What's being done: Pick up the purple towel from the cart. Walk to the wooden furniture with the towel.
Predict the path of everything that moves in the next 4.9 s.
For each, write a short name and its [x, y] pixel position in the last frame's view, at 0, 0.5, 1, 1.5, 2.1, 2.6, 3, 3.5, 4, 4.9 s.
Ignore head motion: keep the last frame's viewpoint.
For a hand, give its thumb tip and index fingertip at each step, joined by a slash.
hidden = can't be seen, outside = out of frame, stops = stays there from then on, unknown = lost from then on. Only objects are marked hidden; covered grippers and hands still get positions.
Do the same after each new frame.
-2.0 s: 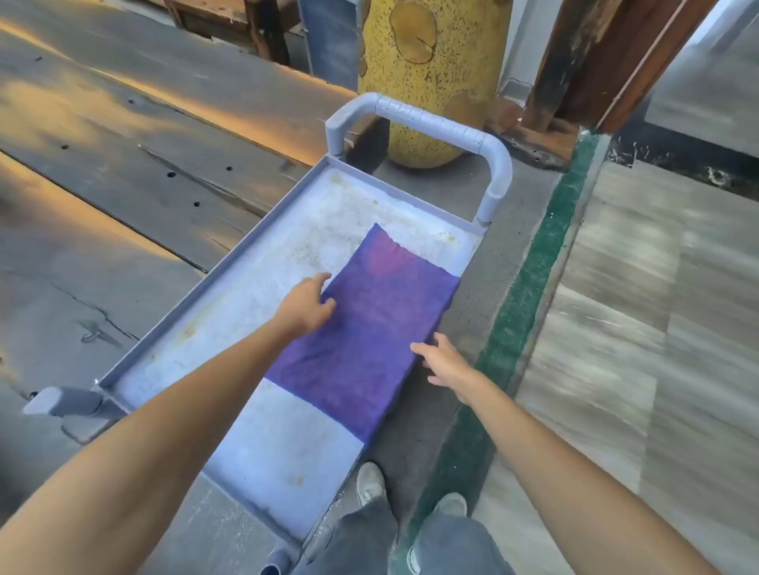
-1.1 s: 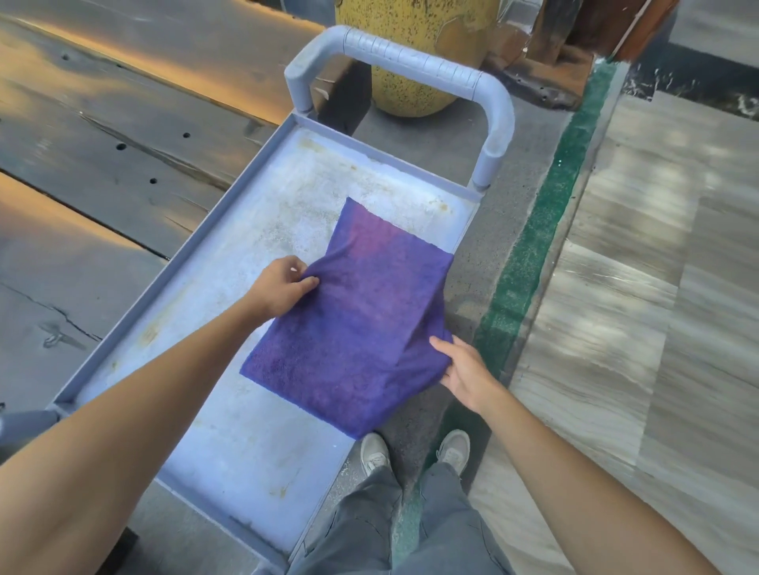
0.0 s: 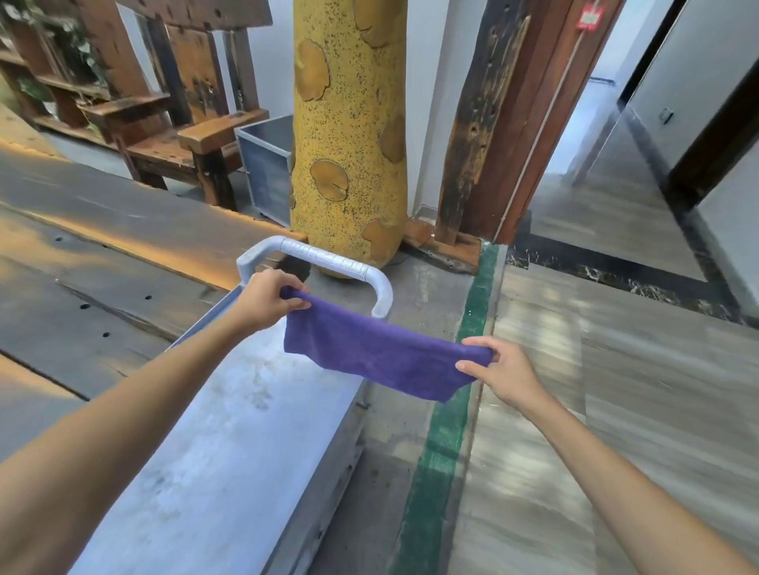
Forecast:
purple towel: [379, 350] [447, 281] [453, 215] [442, 191] [469, 163] [463, 174] [484, 174] [481, 144] [451, 136] [347, 96]
left hand: [304, 303]/[304, 298] [366, 231]/[359, 230] [379, 168]/[379, 185] [424, 121]/[412, 134] [498, 107]/[475, 111] [482, 110]/[468, 130] [451, 153]/[445, 158] [460, 108]/[461, 113] [417, 95]/[416, 100] [309, 75]/[311, 77]
right hand: [459, 369]/[463, 348] [530, 278]/[539, 292] [531, 209]/[526, 216] [507, 230]/[503, 232] [483, 222]/[483, 224] [472, 122]/[466, 124] [499, 125]/[496, 126] [511, 121]/[510, 116] [467, 98]/[463, 98] [351, 73]/[348, 72]

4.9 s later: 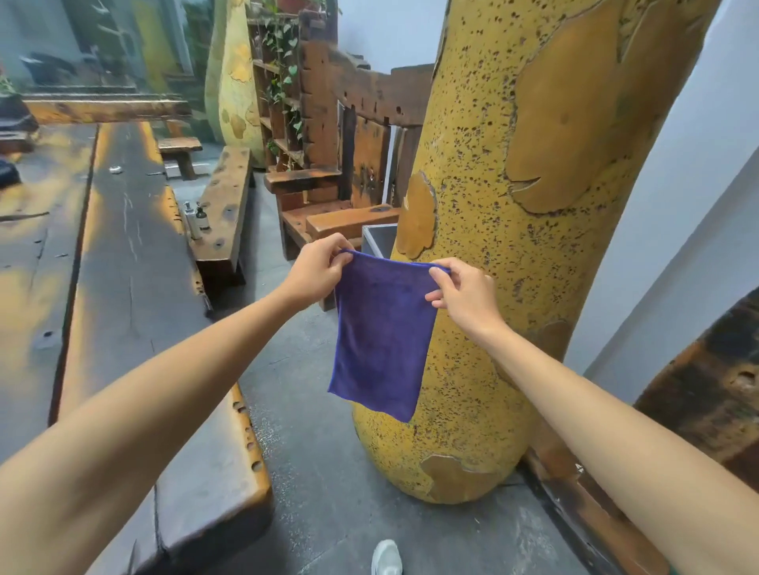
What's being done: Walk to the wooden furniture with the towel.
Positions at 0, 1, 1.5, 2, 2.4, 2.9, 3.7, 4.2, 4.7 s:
purple towel: [382, 332] [282, 228] [256, 183] [257, 178] [265, 156] [268, 141] [286, 107] [305, 82] [323, 52]
left hand: [344, 254]/[351, 257] [247, 197]/[250, 196] [230, 164]/[232, 163] [240, 156]/[242, 154] [242, 145]/[245, 144] [250, 131]/[251, 129] [278, 91]/[283, 94] [301, 70]/[305, 70] [321, 29]/[325, 24]
right hand: [436, 268]/[429, 266] [302, 196]/[296, 195] [279, 170]/[274, 168] [279, 164]/[281, 165] [279, 146]/[283, 147] [280, 128]/[284, 129] [303, 96]/[303, 96] [317, 72]/[316, 71] [326, 38]/[332, 31]

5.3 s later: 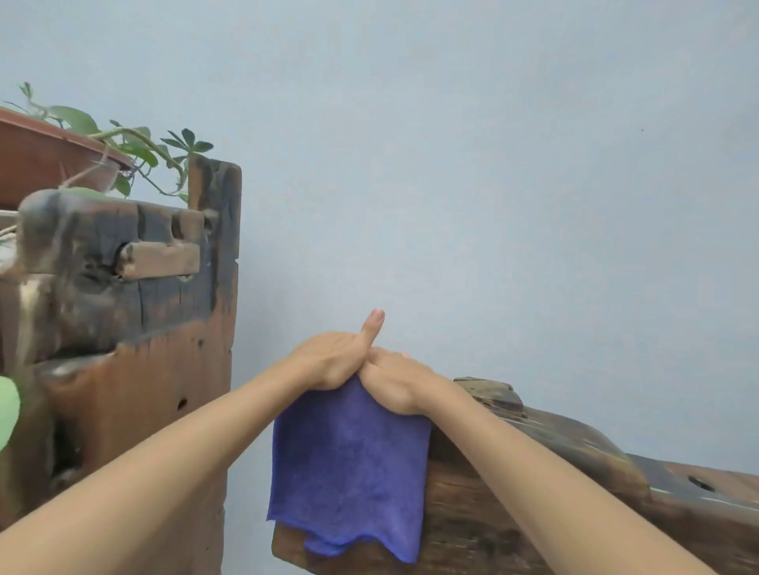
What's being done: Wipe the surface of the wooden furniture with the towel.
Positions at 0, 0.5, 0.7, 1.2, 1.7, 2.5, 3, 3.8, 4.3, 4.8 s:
purple towel: [352, 451] [367, 464] [365, 475] [374, 458] [390, 455] [432, 464] [428, 494] [467, 497] [483, 494] [500, 528]
left hand: [379, 310]/[372, 347] [388, 338]/[385, 360] [383, 343]/[386, 360] [413, 330]/[396, 365] [429, 334]/[415, 368] [454, 458]/[442, 400] [458, 498]/[454, 378] [520, 487]/[494, 389] [547, 468]/[496, 389] [554, 537]/[542, 397]
right hand: [354, 355]/[341, 349] [362, 360]/[344, 343] [376, 369]/[363, 347] [390, 364]/[382, 364] [402, 361]/[391, 361] [439, 362]/[437, 366] [486, 414]/[500, 388] [485, 391]/[484, 371] [501, 384]/[502, 364] [542, 436]/[534, 397]

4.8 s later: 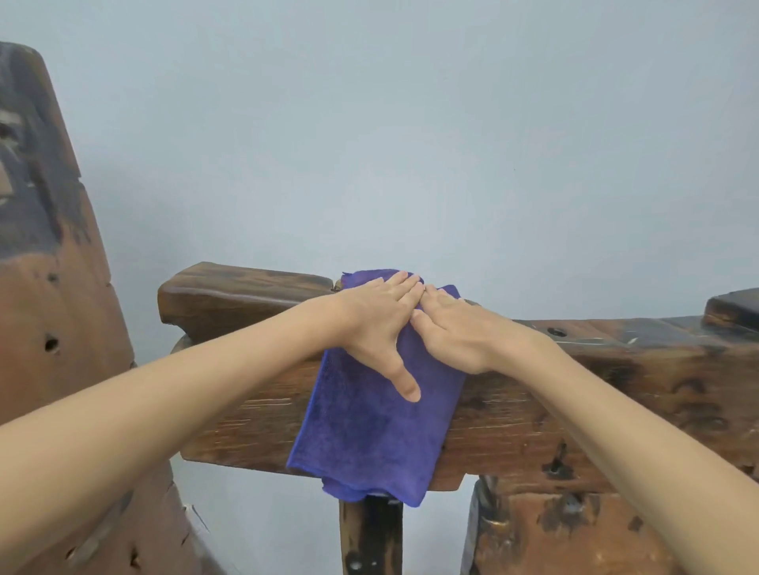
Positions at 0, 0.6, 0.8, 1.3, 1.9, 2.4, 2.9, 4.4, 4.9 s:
purple towel: [379, 397] [405, 400] [410, 403] [440, 394] [438, 420] [451, 413] [507, 397] [556, 422] [577, 431]
left hand: [417, 394]/[421, 280] [454, 395]/[443, 297] [445, 397]/[448, 292] [491, 381]/[455, 311] [477, 386]/[477, 310] [499, 392]/[487, 313] [558, 364]/[512, 324] [616, 385]/[605, 345] [654, 410]/[579, 318]
right hand: [416, 313]/[418, 282] [449, 309]/[450, 293] [458, 315]/[460, 300] [476, 298]/[466, 313] [497, 324]/[503, 324] [485, 294]/[470, 299] [488, 292]/[475, 288] [559, 314]/[540, 312] [600, 342]/[598, 314]

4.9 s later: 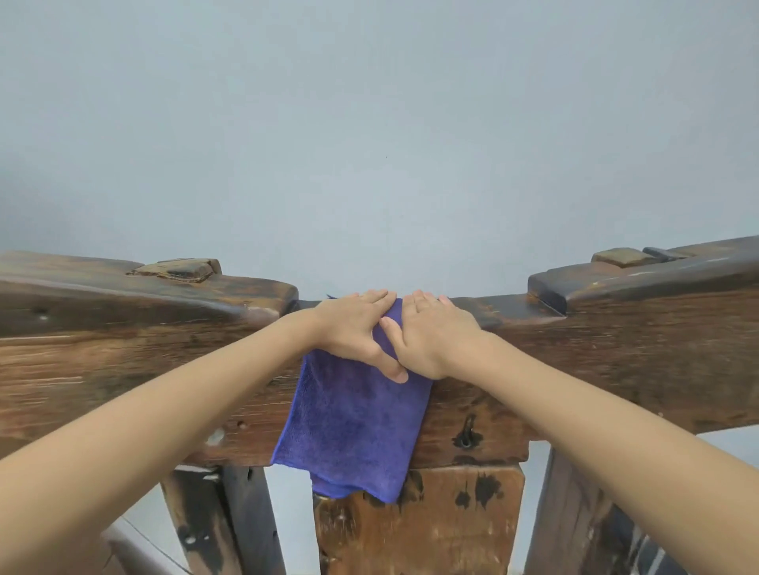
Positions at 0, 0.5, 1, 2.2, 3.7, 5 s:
purple towel: [358, 405] [399, 384] [406, 396] [440, 398] [465, 385] [553, 376]
left hand: [405, 381]/[391, 298] [451, 323]/[411, 282] [435, 374]/[412, 305] [474, 385]/[473, 300] [514, 353]/[499, 322] [503, 264]/[501, 266]
right hand: [387, 319]/[411, 294] [425, 299]/[429, 296] [457, 301]/[471, 291] [441, 294]/[451, 295] [459, 284]/[487, 305] [640, 271]/[634, 267]

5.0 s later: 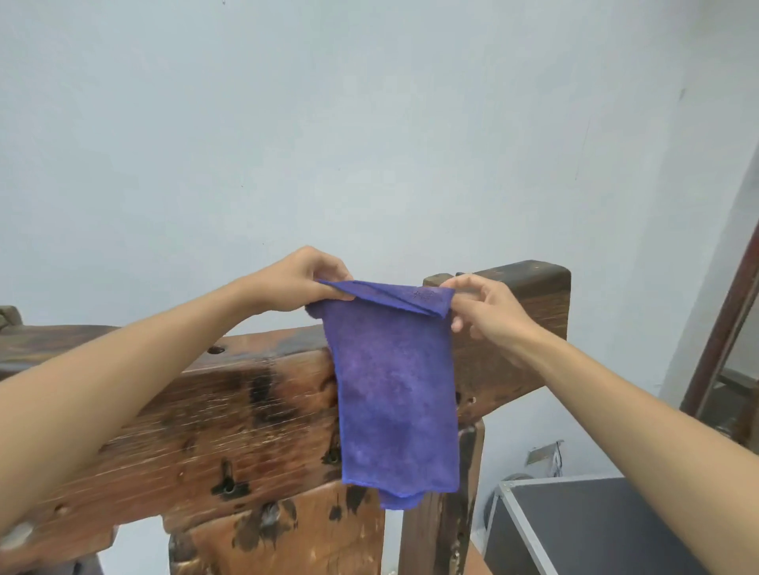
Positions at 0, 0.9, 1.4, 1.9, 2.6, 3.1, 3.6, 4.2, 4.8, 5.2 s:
purple towel: [394, 385] [444, 336] [454, 347] [440, 363] [442, 347] [444, 356] [456, 339] [456, 350] [473, 338] [474, 344]
left hand: [351, 296]/[349, 297] [379, 256]/[378, 252] [446, 271]/[419, 288] [422, 292]/[409, 290] [462, 261]/[449, 269] [480, 275]/[472, 271] [488, 252]/[473, 265] [498, 265]/[488, 272] [509, 260]/[496, 270] [512, 325]/[485, 277]
right hand: [445, 297]/[441, 294] [432, 265]/[437, 242] [428, 286]/[406, 286] [448, 302]/[438, 288] [430, 280]/[414, 280] [469, 286]/[461, 285] [459, 272]/[448, 272] [494, 275]/[503, 275] [503, 264]/[505, 266] [480, 272]/[474, 278]

